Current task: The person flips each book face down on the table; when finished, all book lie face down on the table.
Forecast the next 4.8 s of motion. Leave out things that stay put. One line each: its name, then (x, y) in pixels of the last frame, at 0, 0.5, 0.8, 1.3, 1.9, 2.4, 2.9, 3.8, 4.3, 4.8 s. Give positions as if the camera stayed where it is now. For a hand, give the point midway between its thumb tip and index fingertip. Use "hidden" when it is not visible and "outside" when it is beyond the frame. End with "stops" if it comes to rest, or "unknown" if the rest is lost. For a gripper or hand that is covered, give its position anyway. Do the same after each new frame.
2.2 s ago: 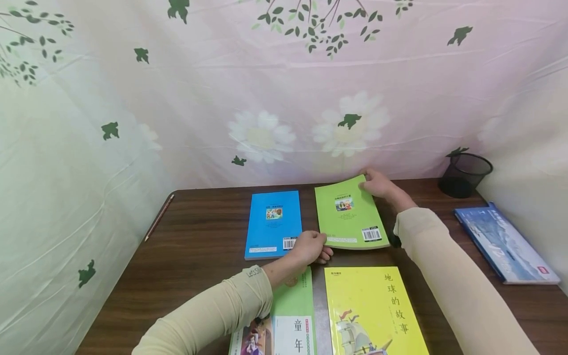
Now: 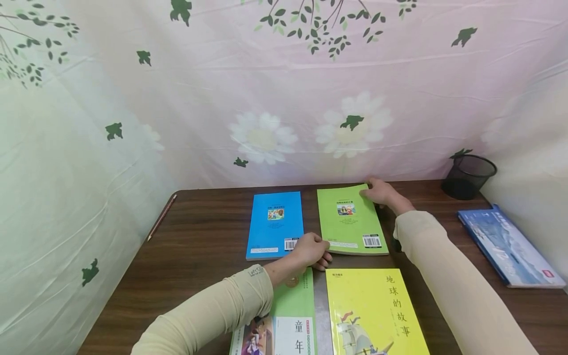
left hand: (334, 245) (333, 246) (333, 246) (332, 246) (332, 248) (317, 238) (290, 244) (331, 239) stops
right hand: (369, 186) (368, 186) (369, 187) (368, 190) (368, 190) (368, 190) (369, 190) (374, 213) stops

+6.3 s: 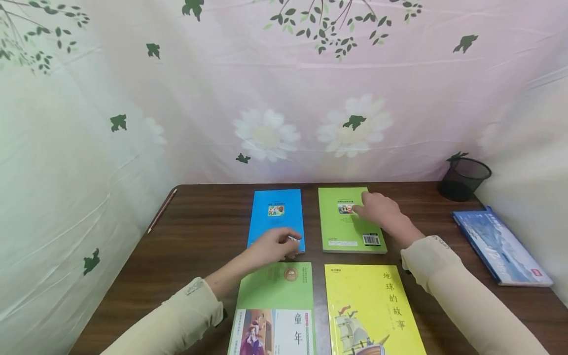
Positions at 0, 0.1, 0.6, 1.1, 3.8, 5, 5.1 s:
left hand: (305, 243) (300, 246) (267, 283) (244, 326) unknown
right hand: (364, 205) (359, 208) (319, 240) (308, 267) (297, 270) stops

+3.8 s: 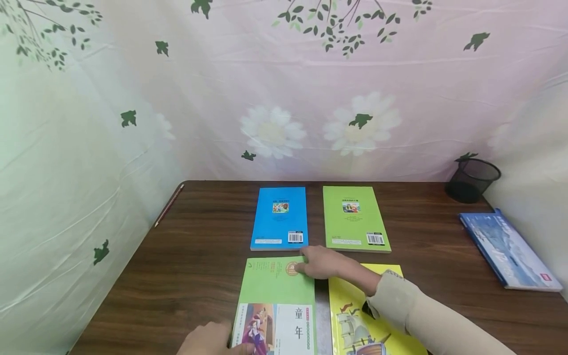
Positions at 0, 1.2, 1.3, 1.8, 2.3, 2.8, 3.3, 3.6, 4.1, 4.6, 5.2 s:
light green book titled 童年: (276, 306) (269, 303) (268, 303) (268, 302) (263, 301) (260, 300) (262, 300) (267, 299) (271, 299) (276, 300) (287, 301)
right hand: (300, 267) (299, 268) (299, 269) (295, 270) (292, 271) (286, 260) (258, 245) (252, 243) (258, 250) (267, 246) (287, 244)

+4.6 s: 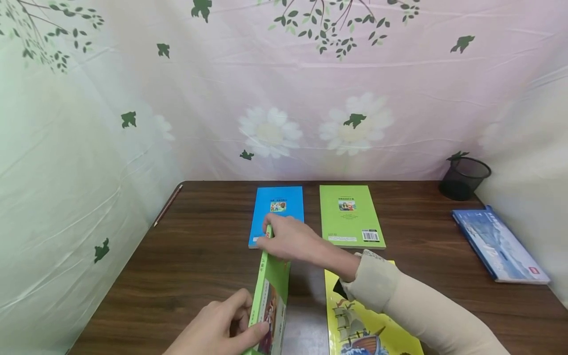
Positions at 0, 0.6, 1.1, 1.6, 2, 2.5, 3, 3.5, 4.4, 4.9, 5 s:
light green book titled 童年: (272, 292) (283, 293) (287, 294) (282, 292) (278, 288) (272, 288) (270, 290) (266, 295) (265, 305) stops
left hand: (265, 326) (275, 327) (267, 310) (265, 307) (263, 312) (251, 320) (242, 321) (236, 322) (234, 332) stops
right hand: (264, 241) (284, 239) (297, 238) (298, 231) (299, 227) (298, 225) (301, 234) (302, 247) (301, 264) stops

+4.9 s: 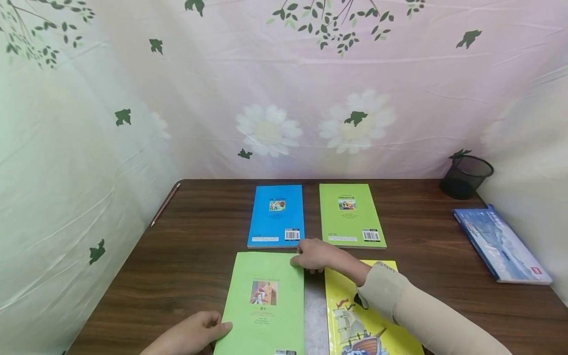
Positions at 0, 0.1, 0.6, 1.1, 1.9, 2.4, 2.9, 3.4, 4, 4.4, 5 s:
left hand: (232, 336) (231, 337) (231, 343) (233, 342) (233, 341) (234, 338) (236, 319) (235, 327) (236, 323) (237, 322) (238, 312)
right hand: (299, 265) (299, 265) (300, 265) (300, 265) (302, 266) (302, 264) (313, 278) (311, 299) (313, 305) (312, 306) (323, 289)

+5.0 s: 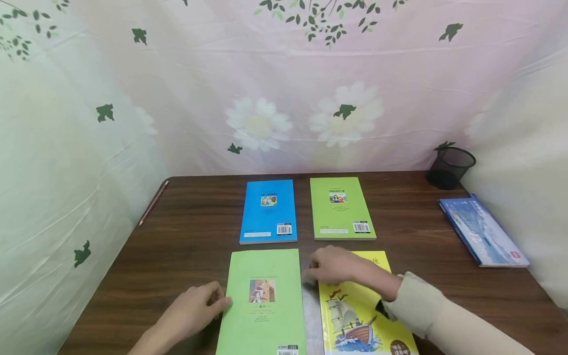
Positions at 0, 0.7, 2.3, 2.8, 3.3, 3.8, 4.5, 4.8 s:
left hand: (231, 308) (307, 332) unknown
right hand: (316, 282) (376, 247) (377, 260) (379, 261) (377, 259) (349, 240) (340, 241) (345, 240)

